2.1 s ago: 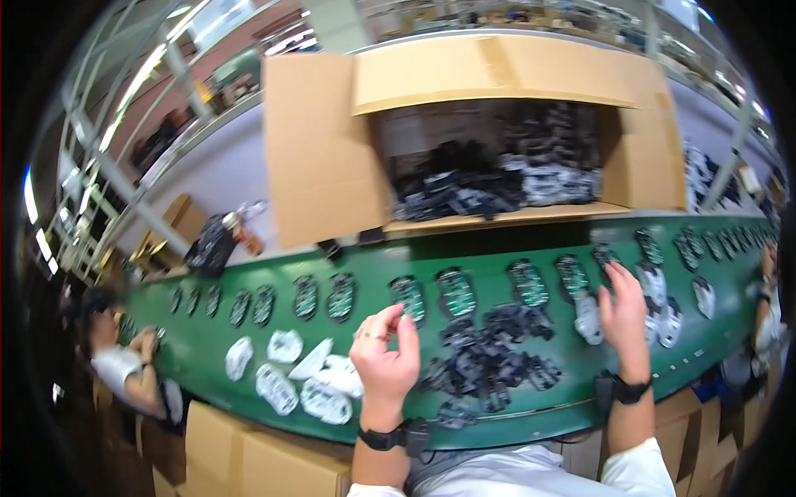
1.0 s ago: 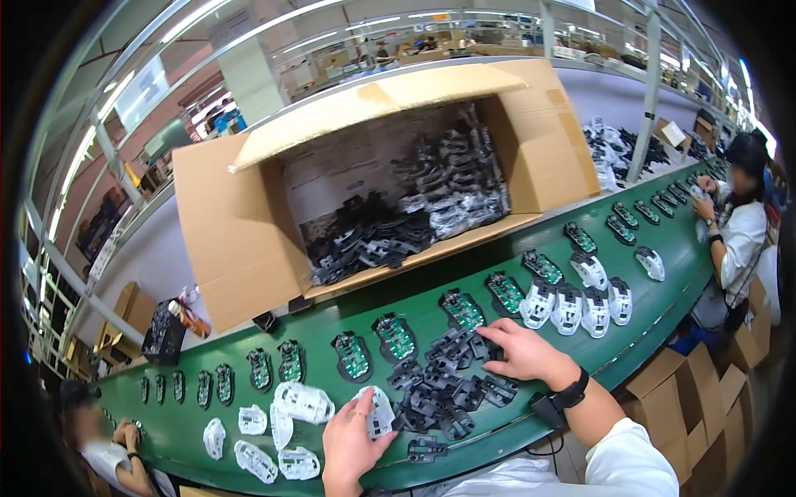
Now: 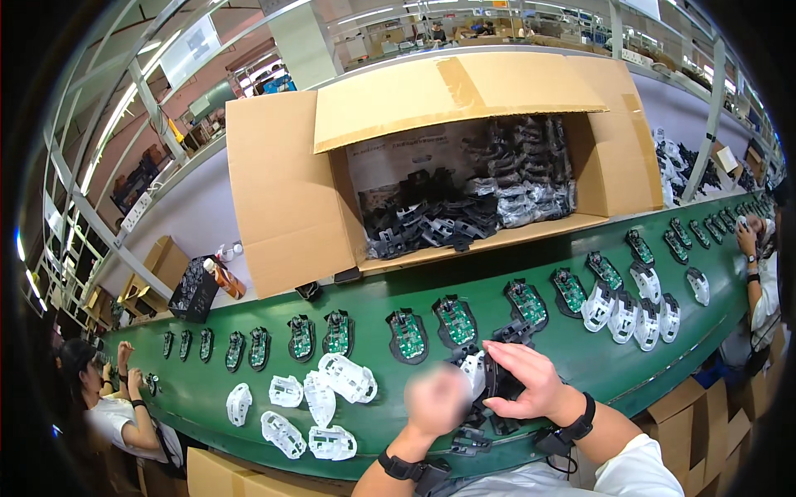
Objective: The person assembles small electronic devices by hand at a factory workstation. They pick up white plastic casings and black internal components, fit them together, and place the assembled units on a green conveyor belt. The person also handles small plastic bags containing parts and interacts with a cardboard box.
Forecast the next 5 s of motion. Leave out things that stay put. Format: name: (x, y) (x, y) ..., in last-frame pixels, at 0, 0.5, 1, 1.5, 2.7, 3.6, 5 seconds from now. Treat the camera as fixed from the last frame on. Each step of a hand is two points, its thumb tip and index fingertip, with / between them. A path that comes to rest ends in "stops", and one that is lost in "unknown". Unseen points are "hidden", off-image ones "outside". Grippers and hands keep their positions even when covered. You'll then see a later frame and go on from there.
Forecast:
white plastic mouse casing: (471, 374) (469, 387) (467, 392) (547, 359) hidden hidden hidden
black plastic button insert: (490, 373) (491, 379) (479, 395) (539, 333) hidden hidden hidden
pile of black plastic inserts: (498, 398) (498, 398) (498, 398) (498, 398) (453, 398) (385, 437) (334, 421)
left hand: (462, 374)/(459, 387) (481, 395)/(460, 399) (462, 390)/(450, 385) (491, 411)/(483, 374) (459, 437)/(465, 406) (401, 451)/(394, 400) (387, 443)/(388, 415)
right hand: (486, 400)/(491, 348) (479, 408)/(483, 361) (476, 405)/(471, 384) (557, 324)/(553, 331) (519, 409)/(497, 351) (410, 440)/(380, 395) (497, 430)/(477, 395)

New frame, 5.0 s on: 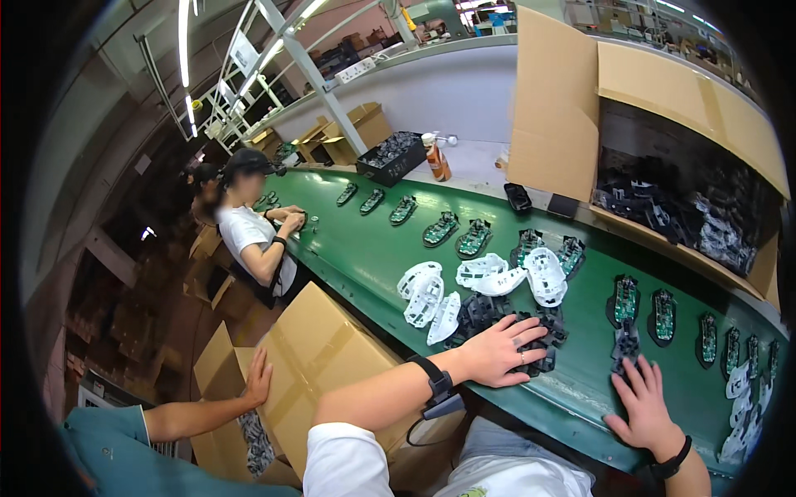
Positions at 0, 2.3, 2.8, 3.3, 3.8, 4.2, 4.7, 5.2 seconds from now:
white plastic mouse casing: (545, 276) (545, 276) (545, 276) (545, 276) (545, 276) (545, 276) (555, 255) (539, 255)
black plastic button insert: hidden hidden hidden hidden hidden hidden (571, 334) (608, 348)
white plastic mouse casing: (488, 275) (488, 275) (488, 275) (488, 275) (486, 250) (474, 247) (489, 251) (489, 251)
pile of black plastic inserts: (504, 329) (490, 310) (490, 310) (490, 310) (490, 310) (505, 319) (497, 319) (497, 319)
right hand: (606, 424)/(617, 382) (596, 350)/(590, 340) (597, 344)/(590, 335) (599, 346)/(596, 339) (543, 385)/(549, 343) (521, 353)/(522, 320) (572, 345)/(573, 335) (620, 353)/(620, 330)

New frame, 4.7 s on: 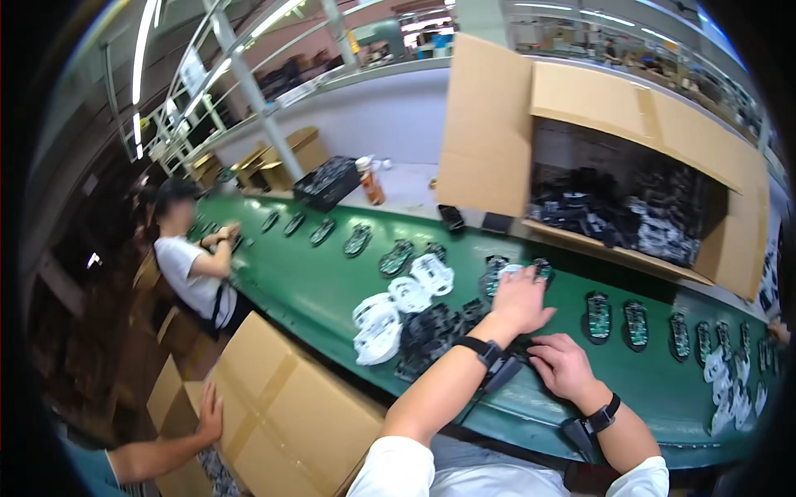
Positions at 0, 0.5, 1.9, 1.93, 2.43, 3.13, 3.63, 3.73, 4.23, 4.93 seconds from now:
white plastic mouse casing: (511, 276) (496, 276) (557, 367) (557, 368) (555, 380) (556, 389) (555, 392) (554, 393) (549, 394) (527, 385)
black plastic button insert: (532, 352) (569, 362) hidden hidden (570, 352) (570, 351) (569, 355) (568, 355) (566, 355) (551, 370)
left hand: (545, 311)/(538, 277) (519, 301)/(521, 281) (586, 389)/(561, 348) (586, 388)/(558, 348) (570, 396)/(558, 370) (563, 404)/(557, 377) (560, 405)/(557, 378) (560, 405)/(556, 378) (558, 405)/(552, 383) (534, 391)/(523, 357)
right hand: (535, 362)/(535, 352) (584, 363)/(581, 341) (613, 357)/(594, 337) (610, 358)/(593, 335) (586, 372)/(569, 341) (576, 360)/(569, 333) (571, 363)/(568, 333) (570, 363)/(567, 333) (566, 369)/(567, 333) (548, 389)/(558, 342)

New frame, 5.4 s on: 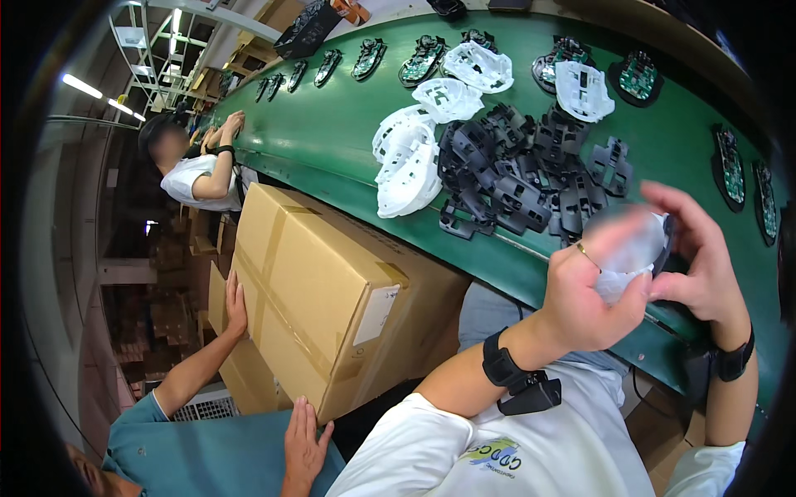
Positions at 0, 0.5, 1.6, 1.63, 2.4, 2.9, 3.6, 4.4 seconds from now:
white plastic mouse casing: (632, 252) (613, 256) (747, 252) stops
black plastic button insert: (665, 240) (650, 253) (770, 189) stops
white plastic mouse casing: (582, 91) (582, 91) (582, 91) (582, 91) (612, 119) (591, 188) (625, 218) (685, 196)
black plastic button insert: hidden hidden (605, 175) (605, 175) (644, 216) (636, 199) (655, 233) (696, 157)
pile of black plastic inserts: (516, 170) (516, 170) (498, 144) (499, 143) (451, 128) stops
left hand: (639, 274)/(632, 211) (619, 271)/(616, 233) (488, 192)/(460, 128) (484, 184)/(452, 121) (619, 144)/(606, 125) (607, 218)/(582, 188) (617, 251)/(602, 198) (622, 232)/(599, 161)
right hand: (644, 290)/(646, 211) (607, 298)/(630, 228) (612, 234)/(608, 185) (615, 229)/(611, 185) (638, 258)/(644, 188) (614, 244)/(644, 155) (630, 254)/(655, 188) (715, 146)/(695, 141)

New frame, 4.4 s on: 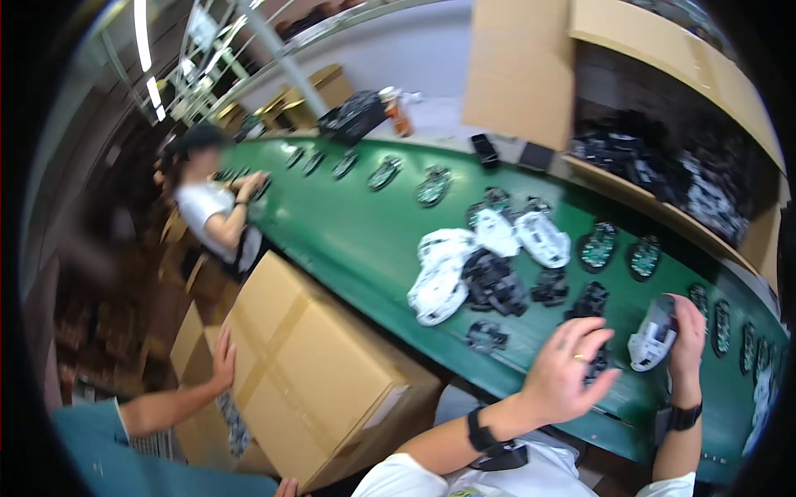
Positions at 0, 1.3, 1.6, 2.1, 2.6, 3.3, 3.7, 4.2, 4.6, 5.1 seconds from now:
black plastic button insert: (663, 312) hidden hidden hidden (673, 332) (673, 332) hidden hidden hidden hidden
white plastic mouse casing: (438, 293) (496, 316) (601, 401) (567, 373) (557, 376) (558, 372) (573, 383) (560, 375) (640, 354) (666, 379)
black plastic button insert: hidden (607, 349) (618, 351) (635, 355) (584, 372) (582, 368) (596, 384) (585, 380) (658, 332) (673, 353)
left hand: (612, 373)/(607, 333) (512, 325)/(486, 292) (597, 419)/(608, 377) (569, 387)/(563, 351) (563, 391)/(557, 352) (575, 387)/(564, 349) (579, 397)/(573, 361) (572, 371)/(559, 371) (576, 427)/(598, 381) (543, 396)/(561, 333)
right hand: (678, 303)/(665, 300) (623, 369)/(618, 338) (635, 364)/(634, 329) (611, 374)/(632, 321) (569, 401)/(594, 345) (563, 397)/(584, 344) (557, 402)/(586, 368) (587, 393)/(589, 371) (675, 328)/(663, 330) (560, 409)/(594, 337)

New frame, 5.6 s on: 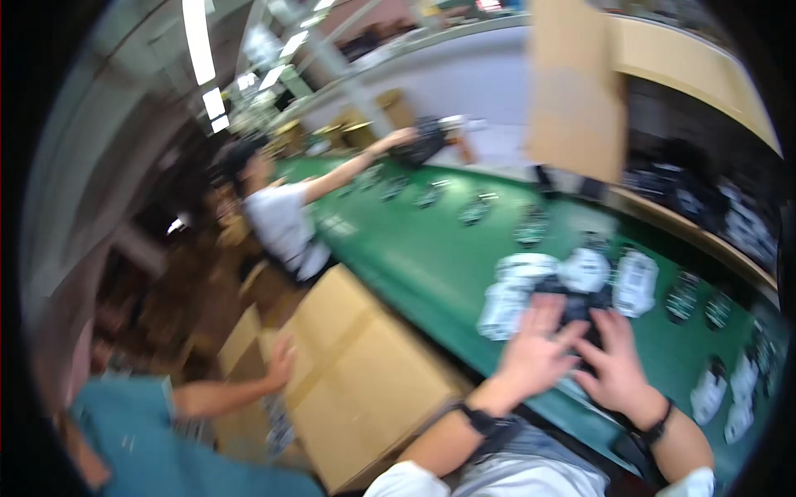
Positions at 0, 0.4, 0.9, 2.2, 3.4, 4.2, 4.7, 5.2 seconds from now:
white plastic mouse casing: (634, 282) (634, 282) (664, 275) (594, 387) (582, 396) (588, 408) (696, 363) (703, 363)
black plastic button insert: hidden hidden hidden (641, 364) (605, 394) (612, 416) (704, 336) (710, 339)
white plastic mouse casing: (502, 311) (502, 311) (502, 311) (502, 311) (502, 311) (502, 311) (502, 311) (483, 307)
pile of black plastic inserts: (578, 317) (557, 322) (570, 318) stops
left hand: (570, 358)/(582, 321) (606, 339)/(611, 307) (666, 315)/(668, 282) (590, 406)/(590, 369) (579, 411)/(583, 385) (605, 411)/(589, 402) (541, 354)/(542, 330) (490, 313)/(475, 293)
right hand: (580, 378)/(579, 344) (607, 387)/(609, 361) (655, 393)/(653, 387) (650, 379)/(650, 364) (585, 420)/(600, 373) (606, 425)/(611, 405) (709, 338)/(724, 316) (621, 370)/(624, 343)

